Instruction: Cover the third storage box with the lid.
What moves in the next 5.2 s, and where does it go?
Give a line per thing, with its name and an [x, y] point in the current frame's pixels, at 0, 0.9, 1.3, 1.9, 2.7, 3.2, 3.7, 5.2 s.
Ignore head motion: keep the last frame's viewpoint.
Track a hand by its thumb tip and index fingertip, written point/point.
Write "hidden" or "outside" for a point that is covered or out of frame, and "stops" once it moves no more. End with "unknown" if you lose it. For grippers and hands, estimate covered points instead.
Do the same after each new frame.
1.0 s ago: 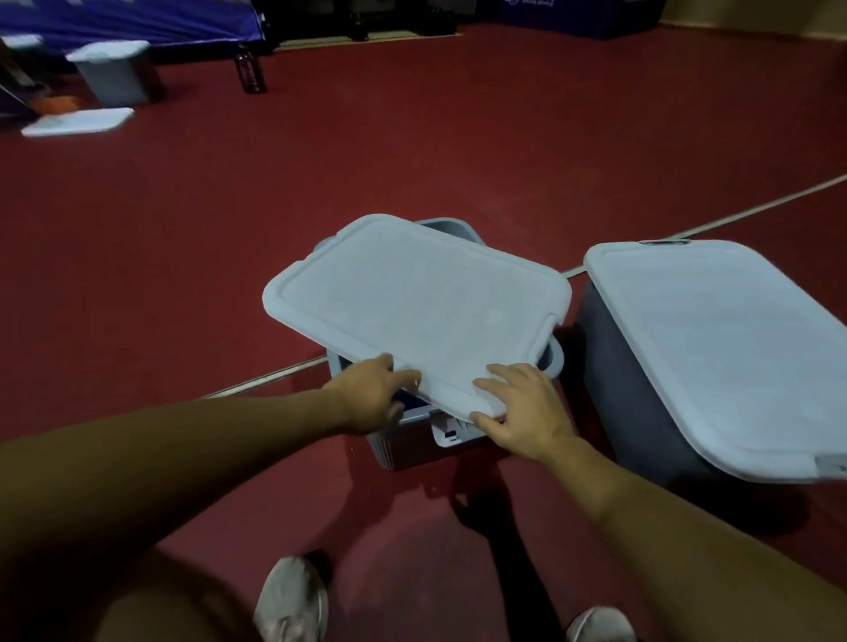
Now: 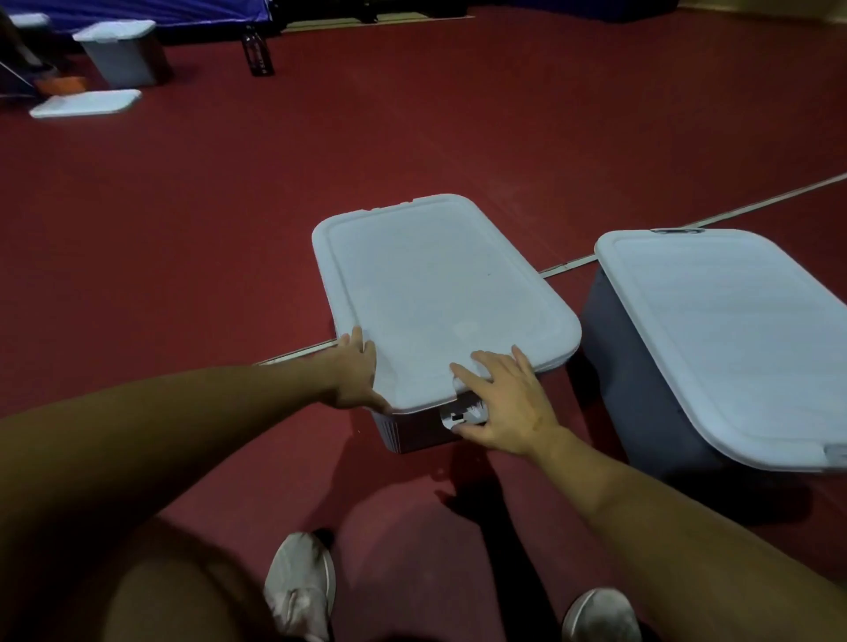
white plastic box lid: [442, 295] [443, 298] [439, 298] [438, 301] [418, 328] [408, 359] [413, 375] [426, 389]
gray plastic storage box: [430, 426] [430, 426] [430, 426] [430, 426] [413, 462] [387, 520] [383, 547] hidden
left hand: [393, 409]/[361, 359] [390, 406]/[371, 372] [391, 413]/[370, 372] [387, 416]/[367, 377] [398, 399]/[380, 373] [411, 405]/[408, 354] [395, 407]/[384, 346] [461, 339]/[438, 301]
right hand: [454, 428]/[456, 372] [482, 423]/[461, 349] [473, 420]/[470, 368] [459, 391]/[470, 376] [476, 374]/[508, 343] [472, 397]/[516, 354] [470, 419]/[505, 366] [478, 302]/[511, 271]

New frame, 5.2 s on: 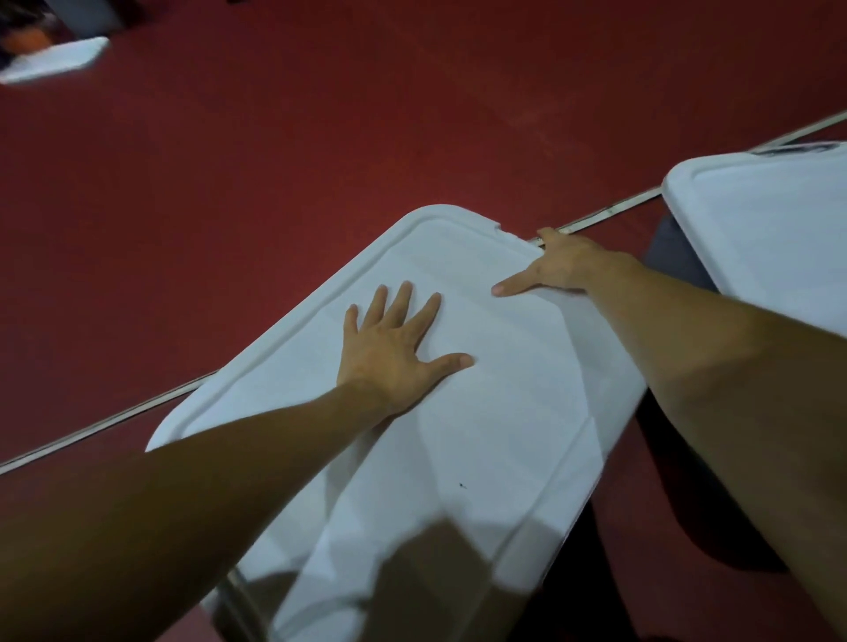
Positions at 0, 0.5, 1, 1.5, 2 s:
white plastic box lid: [423, 417] [414, 430] [403, 461] [392, 433] [354, 307]
gray plastic storage box: hidden hidden hidden [476, 606] [425, 428]
left hand: [467, 352]/[435, 290] [467, 354]/[434, 291] [450, 464]/[412, 379] [400, 471]/[360, 385] [347, 280]/[321, 267]
right hand: [492, 290]/[541, 233] [492, 286]/[539, 251] [493, 458]/[537, 349] [465, 469]/[517, 366] [399, 306]/[453, 267]

